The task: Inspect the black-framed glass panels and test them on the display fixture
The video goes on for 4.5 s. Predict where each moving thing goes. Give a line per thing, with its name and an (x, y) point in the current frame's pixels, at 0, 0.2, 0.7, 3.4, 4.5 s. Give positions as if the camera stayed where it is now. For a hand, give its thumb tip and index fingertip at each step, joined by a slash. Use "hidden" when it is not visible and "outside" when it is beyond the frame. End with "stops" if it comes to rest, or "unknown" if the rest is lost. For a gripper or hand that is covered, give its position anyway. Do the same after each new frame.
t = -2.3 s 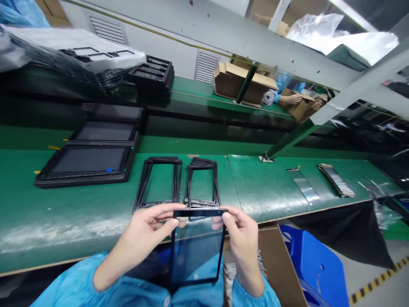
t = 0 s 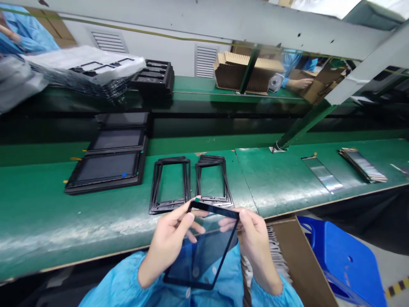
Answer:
black-bordered glass panel: (202, 245) (205, 244) (213, 242) (125, 131) (108, 138)
black plastic bezel frame: (202, 245) (205, 244) (213, 242) (125, 131) (108, 138)
black-bordered glass panel: (322, 174) (322, 174) (322, 174) (314, 170) (326, 214)
left hand: (194, 211)/(199, 199) (194, 212)/(199, 199) (202, 226)/(206, 204) (143, 127)/(144, 130) (228, 166)/(236, 172)
right hand: (238, 207)/(225, 215) (235, 207)/(225, 218) (242, 198)/(232, 195) (304, 171)/(307, 170) (318, 216)/(331, 208)

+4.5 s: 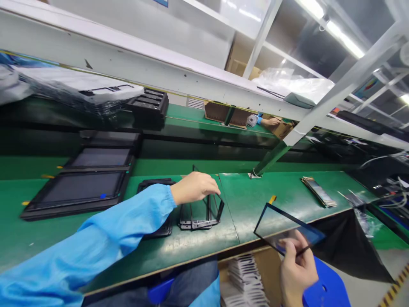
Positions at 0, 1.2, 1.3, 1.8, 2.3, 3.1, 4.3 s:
black-bordered glass panel: (288, 232) (204, 256) (204, 257) (200, 247) (200, 247) (197, 244) (193, 249)
black plastic bezel frame: (208, 198) (195, 230) (195, 231) (199, 248) (200, 249) (199, 247) (193, 254)
left hand: (212, 190)/(219, 196) (179, 225)/(182, 207) (179, 225)/(182, 208) (182, 227)/(183, 209) (181, 226)/(182, 208) (182, 224)/(181, 208) (180, 234)/(182, 220)
right hand: (285, 236)/(295, 229) (215, 244)/(221, 224) (214, 244)/(220, 225) (212, 246)/(222, 224) (213, 244)/(221, 224) (215, 242)/(222, 222) (225, 229)/(217, 236)

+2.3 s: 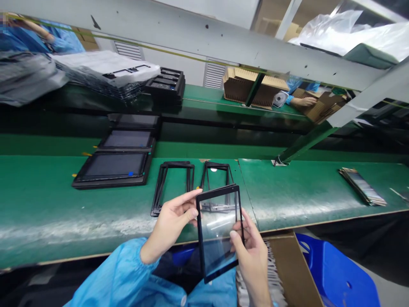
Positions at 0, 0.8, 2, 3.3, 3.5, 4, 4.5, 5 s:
black-bordered glass panel: (221, 233) (219, 230) (213, 235) (196, 246) (206, 238) (210, 242) (212, 238) (205, 243)
black plastic bezel frame: (220, 232) (219, 230) (213, 235) (196, 246) (206, 238) (210, 242) (212, 238) (205, 243)
left hand: (201, 209)/(201, 190) (202, 207)/(201, 190) (199, 215)/(201, 202) (212, 226)/(222, 217) (205, 216)/(210, 212) (203, 216)/(206, 208) (197, 213)/(194, 203) (207, 225)/(216, 215)
right hand: (233, 229)/(242, 210) (235, 227)/(242, 208) (247, 217)/(237, 222) (229, 225)/(222, 215) (240, 213)/(229, 208) (238, 212)/(228, 219) (255, 214)/(242, 209) (234, 226)/(231, 223)

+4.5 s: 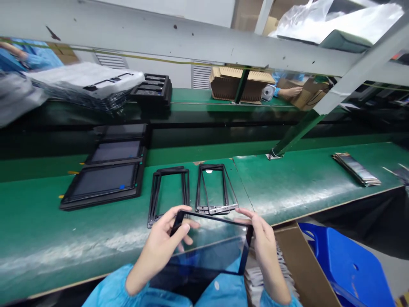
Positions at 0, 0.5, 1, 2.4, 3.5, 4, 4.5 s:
black-bordered glass panel: (116, 151) (116, 151) (116, 151) (116, 151) (67, 161) (62, 164) (62, 164)
black plastic bezel frame: (116, 151) (116, 151) (116, 151) (116, 151) (67, 161) (62, 164) (62, 164)
black-bordered glass panel: (210, 244) (202, 250) (182, 236) (119, 133) (78, 136) (81, 138) (81, 138)
black plastic bezel frame: (210, 244) (202, 250) (182, 236) (119, 133) (78, 136) (81, 138) (81, 138)
black foam panel tray: (111, 164) (111, 164) (111, 164) (111, 164) (68, 177) (51, 180) (51, 180)
left hand: (191, 220)/(190, 209) (204, 231)/(213, 219) (173, 226)/(182, 217) (87, 126)/(86, 127) (24, 164)/(29, 164) unknown
right hand: (251, 212)/(239, 209) (232, 228)/(229, 224) (217, 226)/(214, 198) (161, 175)/(158, 167) (86, 171)/(96, 164) unknown

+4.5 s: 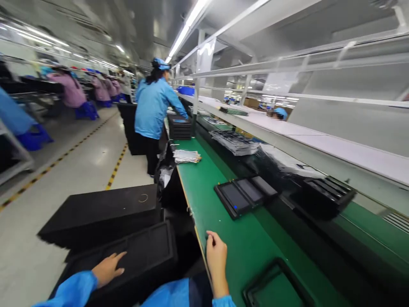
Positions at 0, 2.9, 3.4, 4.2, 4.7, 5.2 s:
flat black foam cover: (102, 213) hidden (217, 169) (239, 183) stops
stack of black bezel frames: (278, 288) (278, 288) (278, 288) (278, 288) (275, 291) (262, 278)
right hand: (211, 236)/(204, 234) (206, 230)/(204, 233) (211, 246)/(204, 242) (223, 276)/(219, 274) outside outside

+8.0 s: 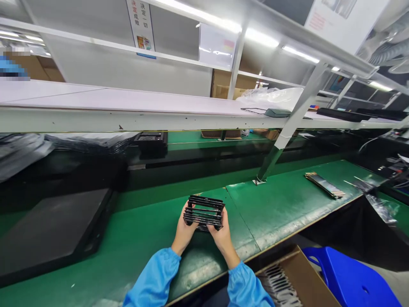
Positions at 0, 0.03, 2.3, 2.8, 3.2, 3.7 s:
right hand: (207, 223)/(218, 203) (207, 222)/(218, 203) (255, 262)/(255, 262) (275, 284)/(278, 286) (275, 288)/(279, 294) (279, 297)/(283, 306)

